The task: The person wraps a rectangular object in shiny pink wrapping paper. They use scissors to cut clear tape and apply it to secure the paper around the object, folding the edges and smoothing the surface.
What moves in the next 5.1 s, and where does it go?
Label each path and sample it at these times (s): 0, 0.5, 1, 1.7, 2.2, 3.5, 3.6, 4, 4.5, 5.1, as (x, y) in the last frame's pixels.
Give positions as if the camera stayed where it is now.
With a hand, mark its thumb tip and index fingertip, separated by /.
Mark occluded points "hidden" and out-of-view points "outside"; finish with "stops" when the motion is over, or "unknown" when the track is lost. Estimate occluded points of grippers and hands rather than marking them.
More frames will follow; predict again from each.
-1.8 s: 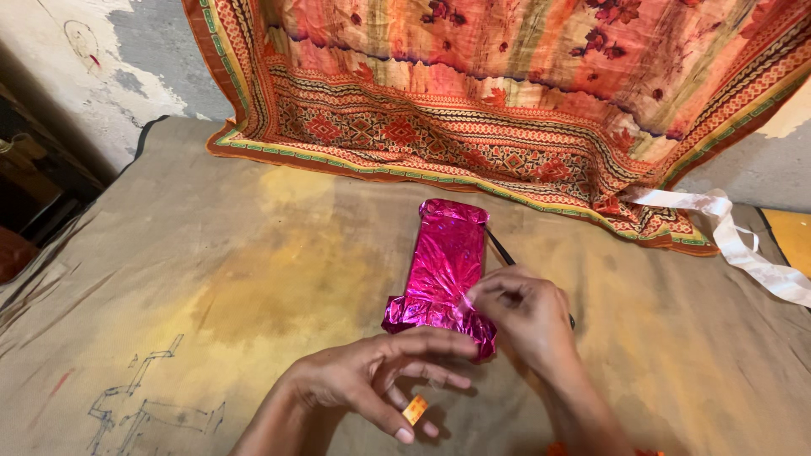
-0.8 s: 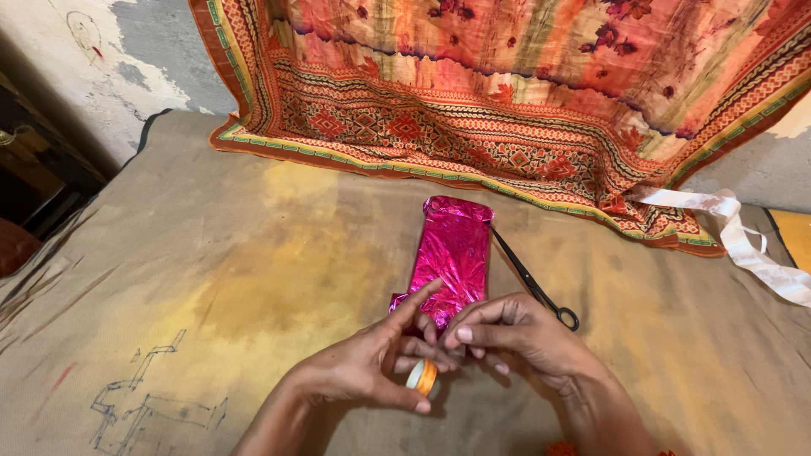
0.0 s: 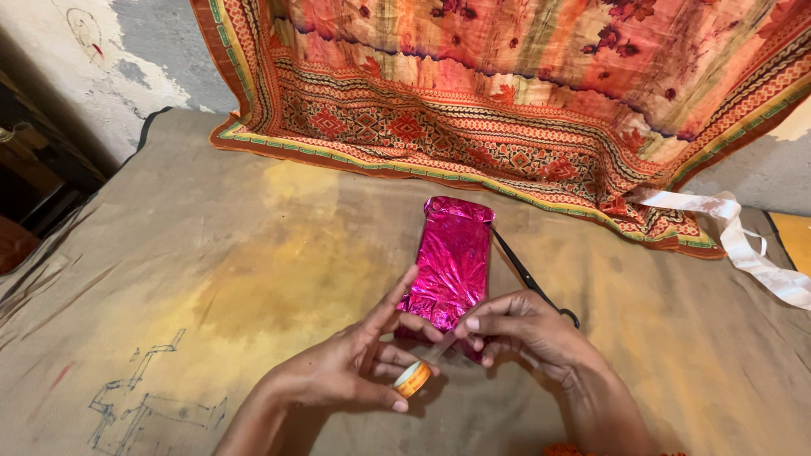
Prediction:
small roll of clear tape with orange core: (412, 379) (403, 397) (401, 407) stops
left hand: (403, 409)/(413, 270) (397, 424)/(428, 299) (402, 390)/(441, 313) (409, 339)/(416, 311) (410, 322)/(399, 281) (410, 328)/(354, 248) (409, 328)/(349, 250) (413, 327)/(354, 252) (399, 315)/(356, 253) (393, 306)/(358, 256)
right hand: (473, 322)/(464, 331) (501, 294)/(494, 312) (490, 293)/(486, 301) (456, 255)/(459, 253) (420, 292)/(424, 283) (419, 339)/(422, 287) (434, 310)/(424, 277) (468, 286)/(432, 270) (540, 283)/(550, 269) (544, 281)/(569, 255)

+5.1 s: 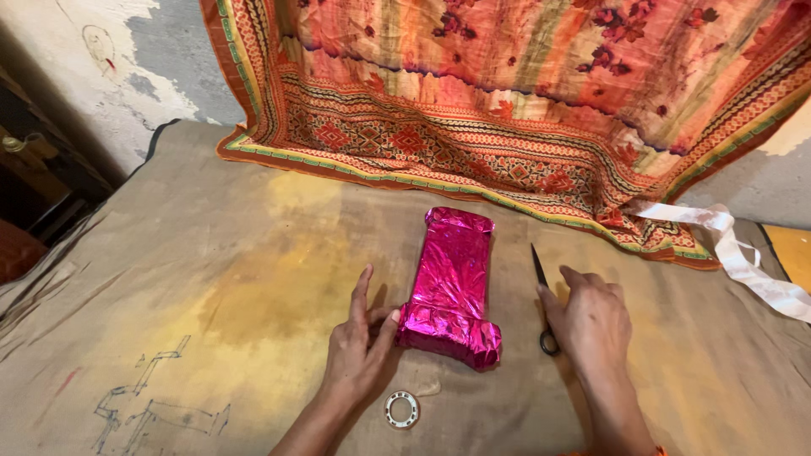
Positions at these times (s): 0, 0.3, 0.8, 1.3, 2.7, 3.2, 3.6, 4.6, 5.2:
box wrapped in shiny pink paper: (451, 286) (453, 287) (463, 288) (471, 289) (456, 287) stops
black scissors: (544, 289) (549, 309) stops
small roll of clear tape with orange core: (402, 409) (402, 409) (402, 409) (402, 409) (406, 406) (423, 344) (440, 312) (423, 350) (415, 329)
left hand: (394, 314)/(361, 265) (402, 308)/(359, 264) (431, 308)/(398, 237) (438, 316)/(404, 257) (399, 396)/(405, 371) (412, 338)/(426, 318) (433, 309)/(449, 278) (417, 352)/(489, 328) (414, 334)/(474, 290)
right hand: (542, 292)/(565, 267) (468, 317)/(493, 270) (498, 331)/(502, 297) (511, 320)/(501, 300) (426, 404)/(421, 387) (467, 338)/(473, 323) (502, 323)/(505, 309) (507, 313)/(519, 300) (532, 285)/(549, 285)

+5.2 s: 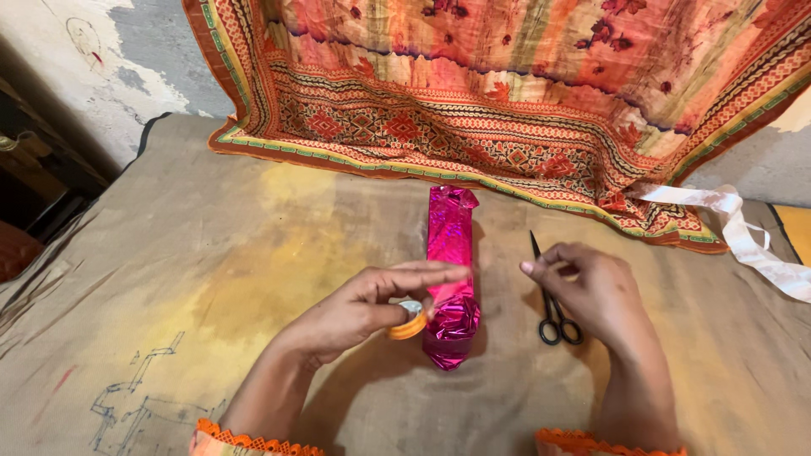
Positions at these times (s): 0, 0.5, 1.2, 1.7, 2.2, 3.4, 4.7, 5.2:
black scissors: (550, 300) (547, 286) (475, 329) (478, 328) (510, 338) (537, 276) (525, 268) (525, 268)
small roll of clear tape with orange core: (408, 319) (422, 315) (374, 284) (371, 298) (366, 353) (369, 377) (374, 342) (360, 337)
left hand: (406, 324)/(467, 279) (426, 315)/(466, 260) (379, 281)/(404, 222) (372, 301)/(409, 227) (357, 366)/(436, 255) (363, 393)/(449, 282) (374, 344)/(388, 277) (393, 283)/(394, 256)
right hand: (530, 272)/(548, 271) (546, 314)/(560, 309) (492, 368)/(443, 333) (547, 407)/(479, 321) (623, 419)/(508, 336) (549, 295)/(549, 285) (515, 247)/(513, 252) (518, 245)/(515, 245)

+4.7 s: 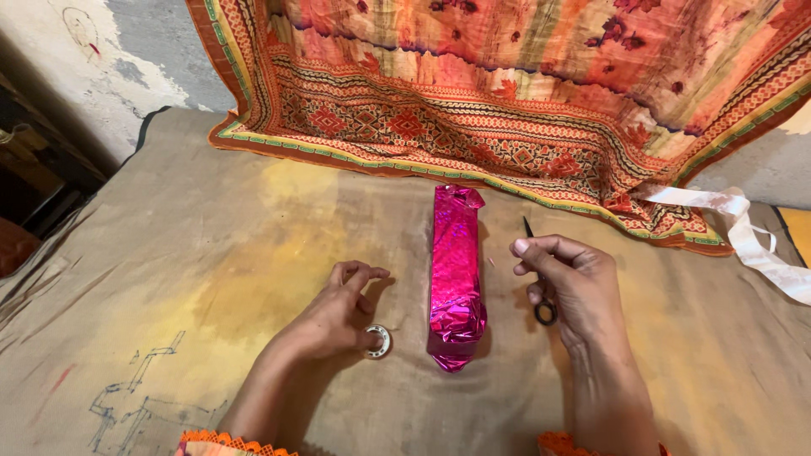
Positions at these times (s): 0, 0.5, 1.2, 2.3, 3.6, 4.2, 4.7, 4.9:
left hand: (375, 342)/(390, 275) (396, 282)/(397, 254) (472, 332)/(466, 316) (470, 317)/(460, 296) (464, 315)/(469, 290) (452, 289)/(471, 271) (368, 288)/(368, 266) (366, 323)/(362, 306)
right hand: (521, 246)/(518, 251) (524, 243)/(521, 244) (522, 246)/(520, 246) (483, 301)/(486, 293) (480, 353)/(472, 310) (480, 375)/(468, 301) (540, 287)/(550, 206) (575, 243)/(592, 196)

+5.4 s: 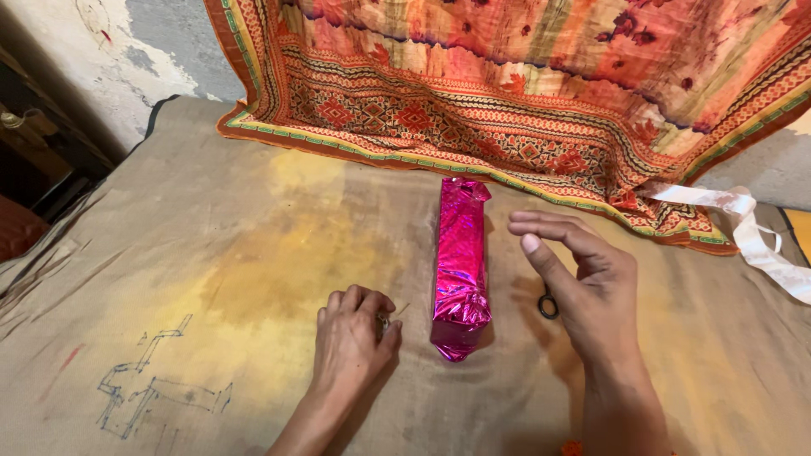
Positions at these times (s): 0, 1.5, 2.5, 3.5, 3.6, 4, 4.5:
black scissors: (546, 289) (546, 289) (546, 289) (546, 289) (547, 264) (551, 273) (567, 256)
small roll of clear tape with orange core: (381, 324) (419, 334) hidden (437, 306) (440, 303) (442, 313) (412, 327)
left hand: (395, 326)/(387, 309) (422, 362)/(470, 301) (432, 310)/(446, 254) (428, 318)/(467, 256) (428, 317)/(467, 244) (429, 331)/(461, 240) (404, 335)/(443, 236)
right hand: (525, 243)/(519, 224) (470, 281)/(470, 272) (482, 274)/(480, 272) (536, 267)/(545, 261) (543, 276)/(558, 261) (542, 294)/(562, 292) (563, 261)/(530, 239)

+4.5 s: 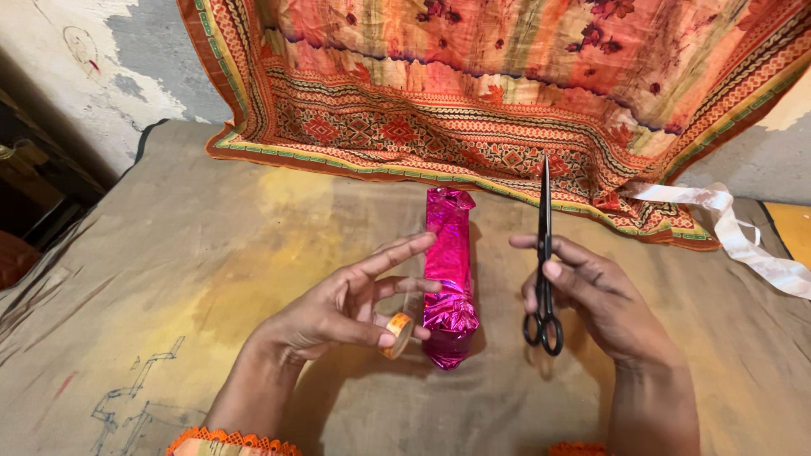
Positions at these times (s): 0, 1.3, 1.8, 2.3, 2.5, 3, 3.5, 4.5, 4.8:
black scissors: (545, 260) (513, 332) (503, 334) (591, 326) (576, 291) (523, 274) (528, 282) stops
small roll of clear tape with orange core: (397, 334) (390, 335) (399, 341) (387, 342) (391, 350) (412, 371) (419, 372) (425, 358) (408, 388)
left hand: (393, 343)/(431, 244) (375, 353)/(434, 237) (382, 361)/(446, 248) (371, 355)/(433, 243) (375, 364)/(440, 249) (393, 393)/(453, 256) (404, 401)/(460, 246) (420, 392)/(432, 221) (392, 422)/(449, 251)
right hand: (550, 264)/(518, 244) (616, 390)/(506, 322) (577, 380)/(499, 328) (636, 369)/(584, 310) (571, 305)/(576, 293) (524, 313)/(527, 307) (456, 335)/(438, 321) (510, 317)/(492, 308) (506, 287)/(488, 285)

